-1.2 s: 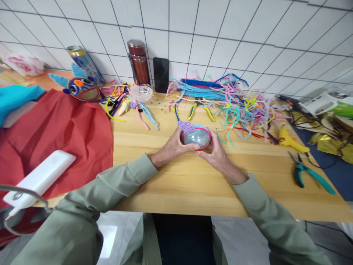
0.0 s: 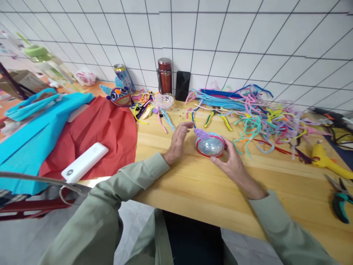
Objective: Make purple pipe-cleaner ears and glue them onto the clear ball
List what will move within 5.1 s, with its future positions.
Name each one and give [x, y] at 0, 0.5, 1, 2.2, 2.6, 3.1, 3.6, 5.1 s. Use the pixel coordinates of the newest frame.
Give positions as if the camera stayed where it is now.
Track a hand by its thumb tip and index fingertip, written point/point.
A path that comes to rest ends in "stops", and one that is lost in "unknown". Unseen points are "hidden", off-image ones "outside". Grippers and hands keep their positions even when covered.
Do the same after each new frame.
clear ball with red trim and a purple ear: [210, 146] [210, 146] [212, 146] [227, 173] [212, 165] [211, 166] [212, 157] [213, 155]
purple pipe-cleaner ear: hidden hidden hidden [206, 140] [206, 140] [211, 141] [236, 144] [234, 144]
left hand: [185, 126]/[193, 124] [148, 100]/[149, 105] [154, 108]/[154, 109] [225, 196]/[221, 155] [216, 183]/[215, 155] [213, 188]/[213, 152] [217, 165]/[208, 146] [217, 161]/[209, 143]
right hand: [209, 157]/[219, 136] [209, 158]/[219, 136] [210, 161]/[223, 135] [235, 186]/[242, 164] [221, 146]/[217, 144] [212, 143]/[216, 143] [237, 144]/[241, 141] [225, 147]/[228, 141]

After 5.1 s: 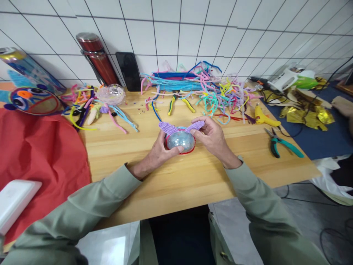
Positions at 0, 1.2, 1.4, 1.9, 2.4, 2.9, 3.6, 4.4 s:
left hand: [184, 147]/[175, 131] [185, 149]/[176, 132] [184, 149]/[175, 132] [185, 150]/[176, 130] [185, 150]/[176, 130] [185, 150]/[176, 132] [160, 132]/[177, 129] [162, 129]/[176, 126]

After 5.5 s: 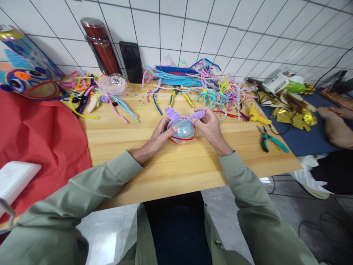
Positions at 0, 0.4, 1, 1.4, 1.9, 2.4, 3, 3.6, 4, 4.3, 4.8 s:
left hand: [177, 127]/[176, 121] [177, 128]/[176, 122] [178, 128]/[176, 121] [174, 125]/[176, 121] [166, 120]/[176, 121] [169, 121]/[174, 122] [169, 120]/[174, 123] [176, 126]/[175, 122] stops

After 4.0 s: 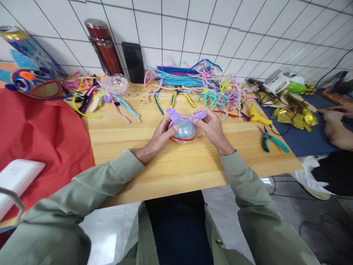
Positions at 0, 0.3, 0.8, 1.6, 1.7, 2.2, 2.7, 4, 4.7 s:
clear ball with red trim and a purple ear: [183, 130] [183, 131] [183, 130] [179, 118] stops
purple pipe-cleaner ear: [199, 115] [200, 115] [200, 115] [199, 115] [200, 115] [197, 118] [194, 114] [192, 115] [191, 120]
left hand: [179, 127]/[177, 122] [179, 127]/[177, 121] [179, 127]/[175, 120] [188, 124]/[192, 123] [188, 124]/[192, 123] [185, 125]/[188, 125] [184, 123]/[187, 120] [183, 123]/[185, 122] [190, 121]/[185, 125]
right hand: [191, 119]/[194, 114] [191, 119]/[194, 114] [192, 118]/[195, 113] [192, 119]/[195, 114] [191, 119]/[195, 113] [188, 121]/[193, 114] [190, 119]/[193, 128] [187, 122]/[191, 130] [194, 117]/[193, 122]

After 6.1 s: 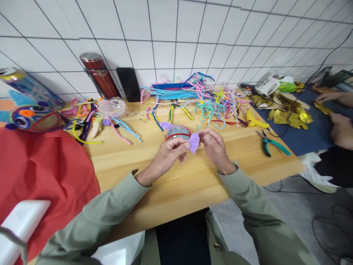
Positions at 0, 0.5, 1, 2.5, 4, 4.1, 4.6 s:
clear ball with red trim and a purple ear: [178, 135] [178, 135] [178, 135] [187, 147] stops
purple pipe-cleaner ear: [194, 142] [195, 140] [198, 133] [204, 129] [201, 129] [201, 129] [198, 131]
left hand: [195, 145]/[190, 150] [195, 146]/[191, 152] [165, 127]/[160, 130] [187, 153]/[179, 146] stops
right hand: [204, 135]/[196, 136] [193, 146]/[193, 146] [195, 133]/[194, 134] [200, 131]/[200, 126] [200, 133]/[205, 137] [199, 134]/[205, 138] [197, 135]/[202, 138]

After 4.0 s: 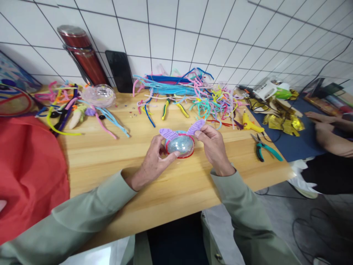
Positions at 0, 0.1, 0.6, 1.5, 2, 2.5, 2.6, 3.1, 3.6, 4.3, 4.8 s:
left hand: [177, 152]/[169, 145] [177, 152]/[170, 143] [177, 152]/[170, 143] [177, 152]/[169, 143] [177, 152]/[169, 144] [177, 152]/[169, 143] [177, 152]/[170, 143] [176, 149]/[170, 141] [162, 138]/[167, 140] [174, 144]/[169, 139] [173, 144]/[169, 138]

